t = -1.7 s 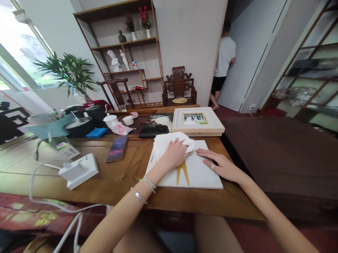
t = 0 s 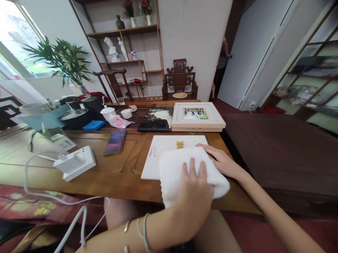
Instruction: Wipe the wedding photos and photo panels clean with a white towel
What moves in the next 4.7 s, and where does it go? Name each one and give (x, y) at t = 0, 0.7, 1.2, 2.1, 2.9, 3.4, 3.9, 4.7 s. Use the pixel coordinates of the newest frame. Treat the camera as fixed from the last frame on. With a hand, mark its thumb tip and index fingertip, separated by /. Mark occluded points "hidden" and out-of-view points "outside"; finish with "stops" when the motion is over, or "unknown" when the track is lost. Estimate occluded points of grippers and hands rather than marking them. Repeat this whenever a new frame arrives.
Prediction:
white towel: (191, 176) (197, 188) (187, 142) (184, 167) (179, 175) (171, 148) (175, 167) (174, 180)
left hand: (210, 188)/(206, 182) (219, 211)/(216, 208) (206, 147)/(199, 148) (198, 187)/(197, 182) (192, 193)/(192, 195) (182, 163)/(182, 162) (186, 185)/(193, 172) (184, 202)/(185, 199)

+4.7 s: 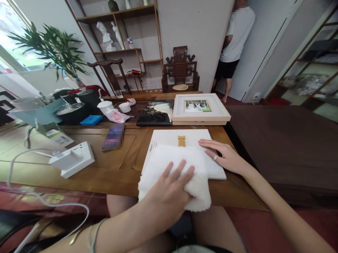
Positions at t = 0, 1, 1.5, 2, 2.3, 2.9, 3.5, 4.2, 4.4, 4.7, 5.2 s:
white towel: (175, 176) (150, 177) (156, 136) (155, 143) (154, 146) (178, 155) (174, 140) (168, 162) (164, 141) (157, 143) (153, 170)
left hand: (186, 199)/(187, 196) (155, 193)/(167, 190) (165, 147)/(168, 145) unknown

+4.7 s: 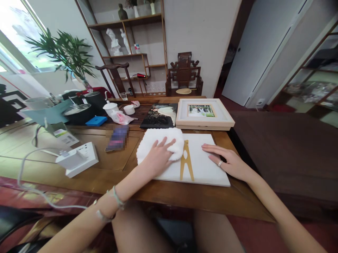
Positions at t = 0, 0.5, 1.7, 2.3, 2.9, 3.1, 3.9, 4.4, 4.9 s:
white towel: (161, 146) (156, 173) (162, 151) (186, 180) (180, 143) (180, 139) (184, 147) (204, 188) (192, 142)
left hand: (172, 160)/(173, 157) (166, 191)/(170, 186) (175, 163)/(176, 159) (198, 200)/(200, 198) (195, 153)/(193, 152) (197, 146)/(193, 144) (200, 159)/(199, 153) (225, 212)/(221, 210) (210, 148)/(205, 150)
right hand: (209, 156)/(201, 149) (209, 157)/(201, 149) (211, 157)/(202, 150) (211, 157)/(202, 150) (211, 157)/(202, 150) (211, 157)/(202, 150) (214, 152)/(207, 143) (214, 151)/(204, 150) (211, 156)/(203, 151)

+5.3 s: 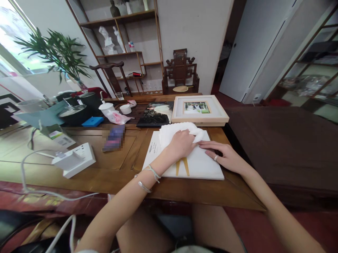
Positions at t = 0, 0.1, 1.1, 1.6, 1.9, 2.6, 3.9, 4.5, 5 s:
white towel: (181, 138) (180, 138) (178, 140) (181, 174) (164, 139) (176, 171) (151, 138) (152, 174) (166, 142)
left hand: (200, 141)/(193, 141) (197, 145)/(193, 143) (195, 152)/(193, 145) (189, 189)/(193, 191) (168, 151)/(175, 151) (189, 191)/(190, 186) (160, 147)/(162, 145) (161, 189)/(165, 189) (177, 153)/(181, 148)

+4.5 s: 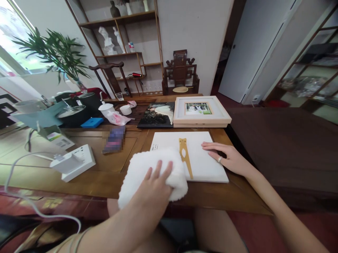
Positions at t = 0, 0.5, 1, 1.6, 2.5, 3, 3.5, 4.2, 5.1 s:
white towel: (154, 176) (168, 143) (182, 167) (175, 159) (184, 159) (185, 152) (193, 186) (188, 137) (178, 142)
left hand: (163, 192)/(167, 192) (179, 155)/(183, 150) (193, 189)/(196, 184) (186, 177)/(190, 173) (197, 172)/(196, 169) (199, 169)/(198, 164) (214, 205)/(210, 199) (203, 141)/(198, 141) (191, 154)/(193, 151)
right hand: (210, 153)/(202, 150) (210, 154)/(200, 149) (207, 155)/(199, 146) (204, 156)/(197, 147) (207, 154)/(198, 145) (210, 149)/(202, 139) (207, 152)/(197, 147) stops

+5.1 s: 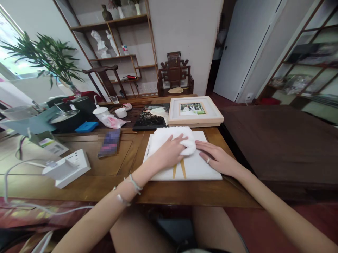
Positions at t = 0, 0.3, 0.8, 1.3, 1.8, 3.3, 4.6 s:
white towel: (172, 143) (157, 138) (156, 166) (154, 144) (154, 161) (178, 167) (173, 151)
left hand: (185, 154)/(188, 151) (172, 143)/(170, 145) (157, 187)/(158, 191) (163, 155)/(168, 152) (160, 180)/(163, 181) (194, 182)/(193, 178) (188, 162)/(190, 156)

